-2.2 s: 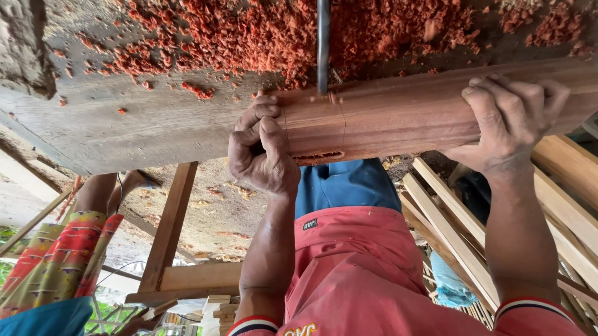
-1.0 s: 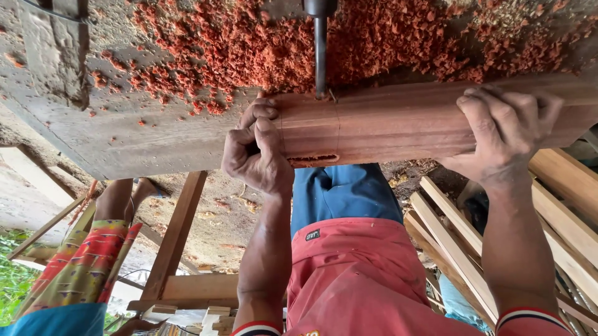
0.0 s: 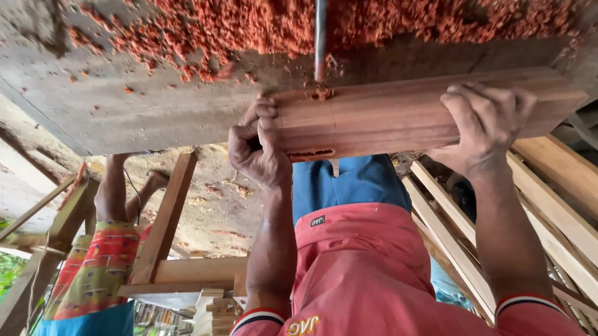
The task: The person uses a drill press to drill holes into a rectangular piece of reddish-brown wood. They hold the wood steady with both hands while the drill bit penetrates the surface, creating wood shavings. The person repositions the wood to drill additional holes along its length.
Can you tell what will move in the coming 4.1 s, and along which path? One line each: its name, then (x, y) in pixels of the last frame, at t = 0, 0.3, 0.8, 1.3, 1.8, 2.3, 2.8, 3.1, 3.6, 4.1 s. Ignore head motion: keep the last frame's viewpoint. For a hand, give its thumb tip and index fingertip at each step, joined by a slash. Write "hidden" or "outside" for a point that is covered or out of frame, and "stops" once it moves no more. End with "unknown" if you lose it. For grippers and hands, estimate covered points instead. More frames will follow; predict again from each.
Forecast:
reddish-brown wooden block: (420, 114) (421, 108) (423, 88) (419, 87) (416, 84) (419, 78) (418, 74) (424, 73) (424, 81) (428, 71)
left hand: (262, 119)/(267, 136) (272, 112)/(273, 112) (265, 91)/(268, 98) (265, 92)/(267, 104) (262, 88)/(267, 100) (261, 82)/(264, 95) (256, 72)/(261, 86) (257, 70)/(260, 82) (263, 88)/(267, 99) (259, 68)/(264, 83)
right hand: (406, 142)/(446, 96) (411, 145)/(449, 89) (409, 122)/(456, 73) (401, 125)/(452, 77) (408, 115)/(452, 75) (409, 115)/(454, 72) (408, 108)/(455, 65) (416, 98)/(457, 61) (409, 116)/(457, 69) (415, 107)/(464, 56)

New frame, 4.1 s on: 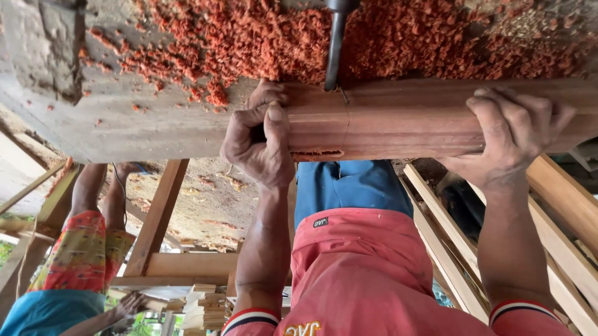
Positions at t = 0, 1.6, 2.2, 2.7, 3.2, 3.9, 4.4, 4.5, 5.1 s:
reddish-brown wooden block: (437, 119) (426, 138) (435, 144) (442, 150) (413, 139) (444, 134) (456, 113) (458, 112) (441, 116)
left hand: (275, 111)/(278, 121) (278, 132)/(279, 127) unknown
right hand: (420, 141)/(471, 99) (434, 142)/(468, 124) unknown

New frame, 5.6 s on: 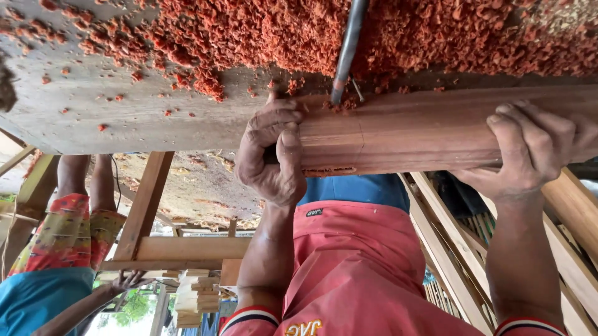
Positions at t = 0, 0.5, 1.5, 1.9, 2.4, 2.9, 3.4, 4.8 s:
reddish-brown wooden block: (452, 131) (452, 121) (460, 121) (458, 117) (460, 117) (473, 113) (470, 122) (444, 163)
left hand: (285, 133)/(294, 130) (282, 124)/(293, 123) (284, 125)/(292, 126) (281, 123)/(292, 124) (282, 117)/(292, 118) (288, 106)/(296, 109) (287, 118)/(291, 118) (316, 168)/(298, 148)
right hand: (429, 155)/(492, 120) (435, 147)/(494, 119) (438, 137)/(493, 114) (450, 132)/(496, 112) (445, 132)/(497, 112) (438, 142)/(506, 107) (434, 150)/(503, 104) (428, 173)/(466, 145)

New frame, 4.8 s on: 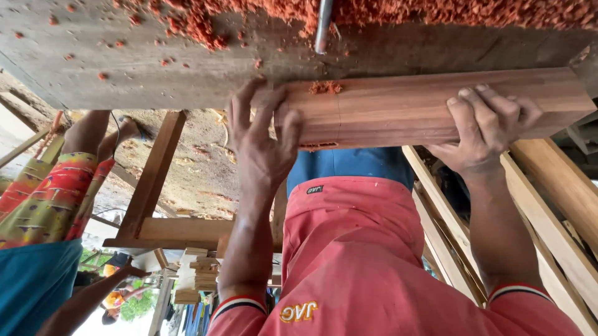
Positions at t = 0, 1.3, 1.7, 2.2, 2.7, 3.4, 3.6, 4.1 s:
reddish-brown wooden block: (428, 109) (435, 72) (437, 65) (442, 70) (448, 65) (454, 57) (455, 56) (457, 49)
left hand: (305, 109)/(289, 92) (272, 72)/(274, 81) (271, 66)/(278, 79) (274, 66)/(283, 79) (273, 60)/(285, 80) (270, 46)/(280, 76) (270, 41)/(280, 69) (271, 29)/(273, 60)
right hand: (415, 127)/(453, 99) (442, 106)/(482, 73) (453, 90)/(486, 69) (453, 89)/(490, 64) (436, 101)/(494, 61) (454, 86)/(499, 50) (451, 87)/(499, 49) (440, 93)/(505, 44)

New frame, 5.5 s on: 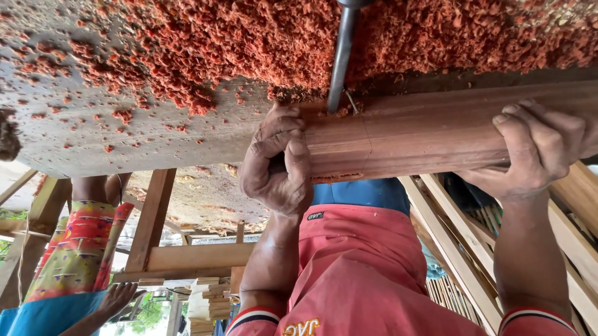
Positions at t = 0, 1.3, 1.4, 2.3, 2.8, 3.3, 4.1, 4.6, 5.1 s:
reddish-brown wooden block: (458, 131) (468, 123) (468, 122) (455, 147) (469, 133) (469, 124) (480, 129) (484, 125) (492, 134)
left hand: (295, 140)/(300, 138) (297, 130)/(300, 128) (297, 129)/(300, 126) (301, 164)/(297, 152) (297, 156)/(302, 160) (296, 151)/(304, 156) (298, 151)/(303, 159) (294, 145)/(299, 159) (293, 135)/(303, 162)
right hand: (460, 144)/(498, 120) (440, 144)/(503, 114) (441, 141)/(504, 113) (443, 172)/(493, 129) (485, 138)/(513, 120) (492, 138)/(517, 118) (470, 153)/(526, 112) (488, 140)/(522, 107) (478, 135)/(530, 97)

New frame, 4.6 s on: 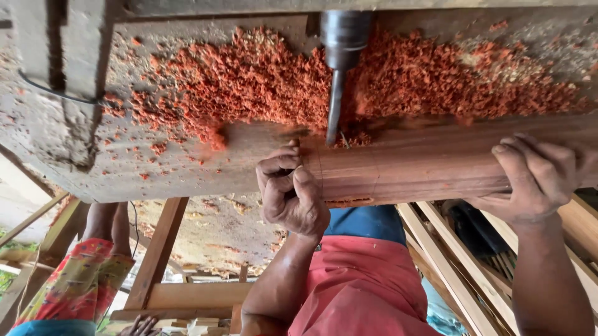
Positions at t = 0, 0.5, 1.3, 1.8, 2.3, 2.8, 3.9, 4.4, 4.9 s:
reddish-brown wooden block: (460, 161) (468, 168) (479, 165) (470, 182) (462, 180) (456, 171) (460, 163) (463, 168) (459, 177)
left hand: (299, 172)/(303, 186) (298, 164)/(307, 188) (302, 154)/(311, 166) (301, 180)/(311, 184) (304, 178)/(307, 187) (298, 178)/(303, 185) (297, 161)/(302, 170) (297, 160)/(303, 173) (300, 177)/(306, 189)
right hand: (471, 175)/(498, 147) (462, 171)/(501, 139) (458, 164)/(506, 126) (450, 201)/(491, 142) (460, 187)/(489, 150) (450, 194)/(489, 142) (454, 179)/(495, 138) (476, 163)/(497, 136) (451, 196)/(492, 145)

